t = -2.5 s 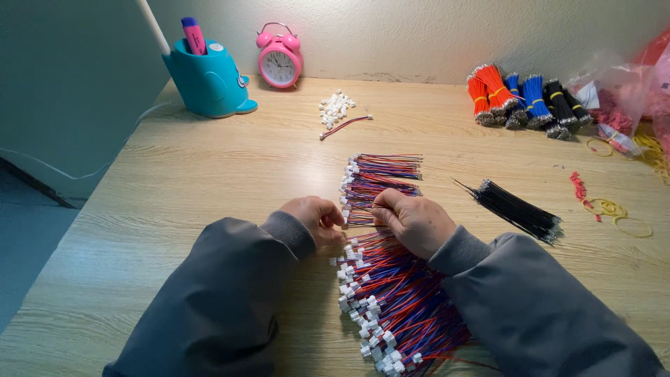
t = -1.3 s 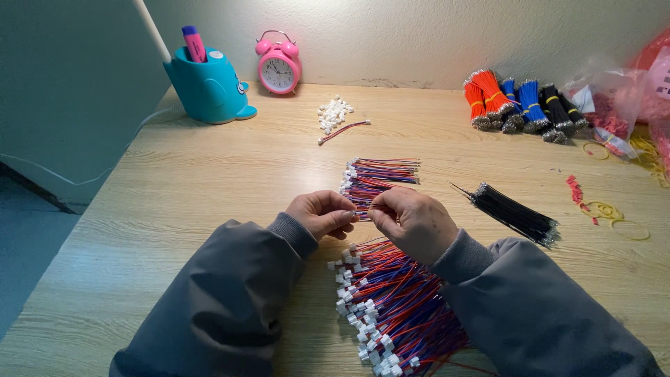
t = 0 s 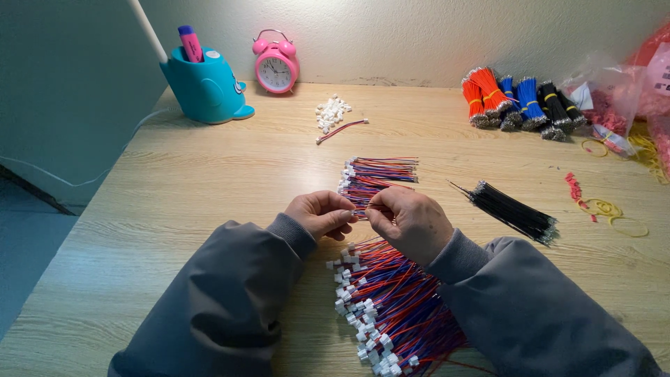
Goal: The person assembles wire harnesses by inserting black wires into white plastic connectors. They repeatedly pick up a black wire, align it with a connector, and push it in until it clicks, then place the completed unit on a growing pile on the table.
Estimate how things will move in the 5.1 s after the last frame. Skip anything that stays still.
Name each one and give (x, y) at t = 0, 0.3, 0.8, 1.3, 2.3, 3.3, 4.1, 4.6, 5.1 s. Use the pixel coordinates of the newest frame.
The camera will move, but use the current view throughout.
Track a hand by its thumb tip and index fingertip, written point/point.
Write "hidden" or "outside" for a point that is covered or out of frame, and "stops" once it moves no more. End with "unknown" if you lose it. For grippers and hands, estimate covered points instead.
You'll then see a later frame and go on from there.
right hand: (368, 211)/(371, 212) (369, 211)/(372, 213) (367, 212)/(368, 215) (375, 194)/(370, 195) (369, 210)/(368, 214) (370, 211)/(367, 212) (372, 203)/(369, 204) (373, 209)/(369, 209) (375, 209)/(370, 211)

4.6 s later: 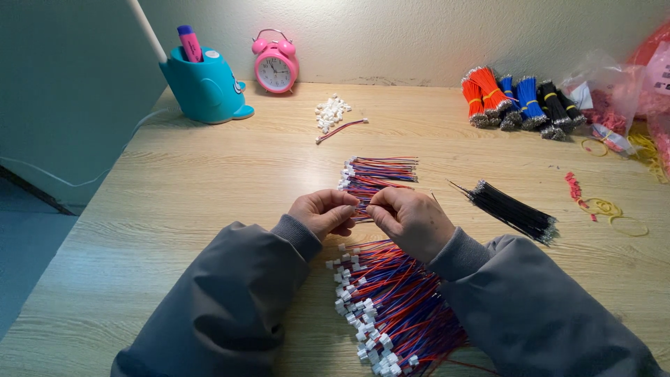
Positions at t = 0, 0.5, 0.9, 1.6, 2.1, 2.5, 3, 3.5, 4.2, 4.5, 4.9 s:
white connector with red and blue wires: hidden hidden hidden hidden hidden (361, 240) (356, 218) stops
black wire: hidden hidden hidden (380, 188) (364, 215) (365, 212) (365, 213) stops
left hand: (353, 210)/(355, 201) (354, 210)/(356, 201) (357, 212)/(358, 204) (349, 213)/(351, 191) (343, 251)/(348, 243) (343, 241)/(346, 233) (356, 224)/(353, 210) (355, 224)/(349, 210) (353, 222)/(349, 209) (354, 222)/(349, 209) (358, 223)/(354, 209)
right hand: (373, 209)/(369, 209) (374, 209)/(370, 210) (373, 211)/(370, 213) (376, 191)/(370, 183) (364, 216)/(364, 217) (367, 214)/(363, 213) (368, 211)/(368, 216) (368, 216)/(368, 219) (367, 218)/(368, 222) (367, 217)/(370, 223) (363, 216)/(364, 222)

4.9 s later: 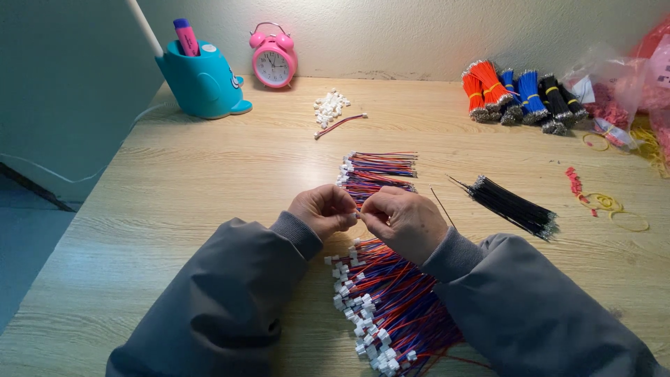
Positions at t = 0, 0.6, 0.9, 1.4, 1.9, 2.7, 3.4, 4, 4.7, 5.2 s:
white connector with red and blue wires: (358, 215) (376, 214) (382, 218) (382, 218) hidden hidden hidden hidden hidden hidden
white connector with red and blue wires: hidden hidden hidden hidden (366, 247) (374, 222) (362, 212) stops
black wire: (361, 213) (376, 213) (382, 215) hidden hidden hidden hidden hidden hidden hidden
black wire: (444, 209) (444, 209) (429, 207) (373, 228) (335, 237) (343, 214) (353, 212) (355, 214) (357, 212) (362, 210)
left hand: (357, 219)/(353, 205) (345, 202)/(349, 189) (350, 215)/(352, 206) (357, 241)/(357, 229) (365, 245)/(364, 242) (360, 216)/(361, 205) (355, 211)/(356, 202) (354, 211)/(356, 201) (356, 212)/(356, 202) (362, 213)/(361, 204)
right hand: (362, 212)/(362, 218) (452, 204)/(453, 201) (432, 190)/(439, 195) (415, 195)/(418, 203) (369, 217)/(367, 216) (374, 201)/(371, 204) (373, 206)/(371, 210) (371, 206)/(371, 214) stops

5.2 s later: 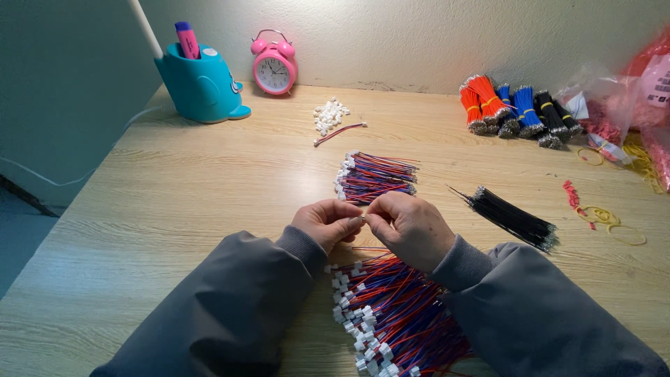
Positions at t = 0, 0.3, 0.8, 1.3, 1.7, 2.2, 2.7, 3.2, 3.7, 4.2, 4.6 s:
white connector with red and blue wires: (364, 219) (364, 215) (377, 212) (374, 214) (374, 214) (374, 214) hidden hidden hidden hidden hidden
white connector with red and blue wires: hidden hidden hidden (386, 247) (387, 249) (376, 245) (363, 219) stops
black wire: (366, 216) (366, 213) (380, 210) (376, 213) (376, 213) (376, 213) hidden hidden hidden hidden hidden
black wire: hidden hidden hidden hidden (490, 119) (367, 207) (366, 214) stops
left hand: (361, 221)/(360, 212) (360, 216)/(359, 205) (346, 214)/(351, 196) (350, 245)/(348, 234) (352, 261)/(353, 249) (352, 258)/(353, 246) (355, 225)/(356, 213) stops
right hand: (368, 216)/(370, 221) (367, 213)/(365, 214) (449, 185)/(455, 189) (477, 156)/(477, 159) (505, 118)/(498, 124) (379, 215)/(376, 211) (369, 215)/(369, 217) (374, 216)/(375, 221) (372, 215)/(376, 222) (372, 216)/(376, 225) (372, 217)/(380, 227)

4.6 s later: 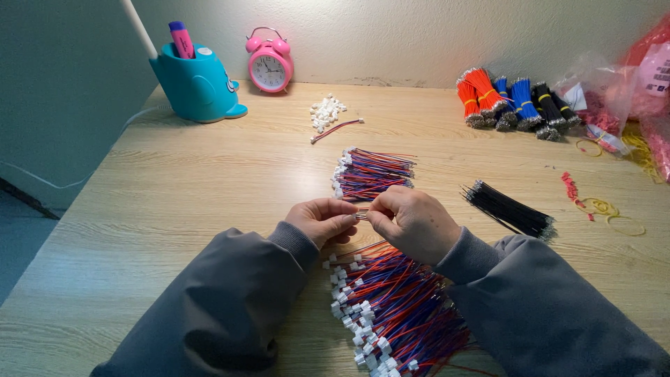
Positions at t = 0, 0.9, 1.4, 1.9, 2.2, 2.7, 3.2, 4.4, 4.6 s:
white connector with red and blue wires: (362, 216) (362, 218) (362, 217) (364, 218) (365, 202) (379, 210) stops
white connector with red and blue wires: hidden hidden hidden hidden hidden hidden (365, 246) (385, 224) (389, 222)
black wire: (366, 212) (366, 214) (366, 213) (365, 214) (364, 198) (376, 206) (376, 206) hidden hidden
black wire: hidden hidden hidden hidden hidden hidden hidden (484, 175) (423, 186)
black wire: hidden hidden hidden hidden hidden hidden hidden (487, 174) (424, 185)
left hand: (355, 220)/(355, 210) (357, 222)/(357, 211) (357, 222)/(357, 212) (360, 221)/(362, 212) (350, 202)/(353, 192) (341, 224)/(344, 213) (342, 240)/(343, 236) (357, 217)/(361, 208) (358, 212)/(363, 203)
right hand: (370, 213)/(379, 222) (370, 214)/(376, 222) (369, 215)/(377, 222) (366, 214)/(372, 221) (378, 194)/(379, 193) (381, 259)/(383, 244) (386, 261)/(390, 252) (500, 183)/(498, 182) (427, 192)/(425, 193)

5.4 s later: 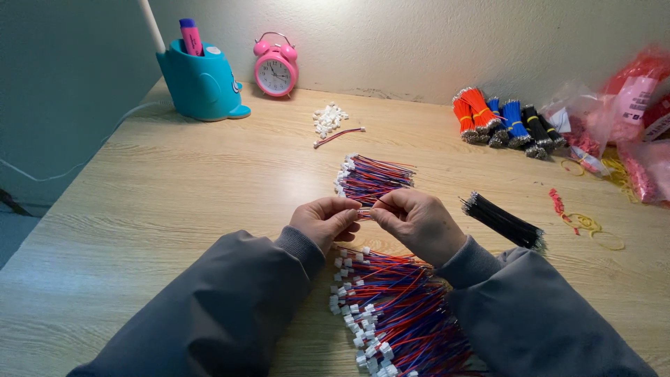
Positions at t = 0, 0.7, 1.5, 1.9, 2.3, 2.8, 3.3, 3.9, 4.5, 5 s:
white connector with red and blue wires: hidden hidden hidden hidden hidden (374, 229) (383, 231) (366, 217) stops
black wire: (381, 201) (386, 200) (383, 202) (372, 199) (380, 236) (380, 220) (374, 210) (370, 211) stops
left hand: (356, 213)/(358, 206) (353, 212)/(354, 200) (362, 214)/(358, 200) (360, 209)/(357, 196) (354, 212)/(355, 195) (368, 228)/(372, 219) (367, 223)/(368, 216) (354, 205)/(360, 210) stops
right hand: (373, 211)/(373, 212) (374, 214)/(374, 214) (372, 215)/(372, 218) (376, 203)/(375, 204) (375, 252)/(383, 251) (375, 233)/(384, 238) (383, 208)/(383, 215) (378, 213)/(375, 216) (375, 217)/(373, 217) (373, 216)/(371, 216)

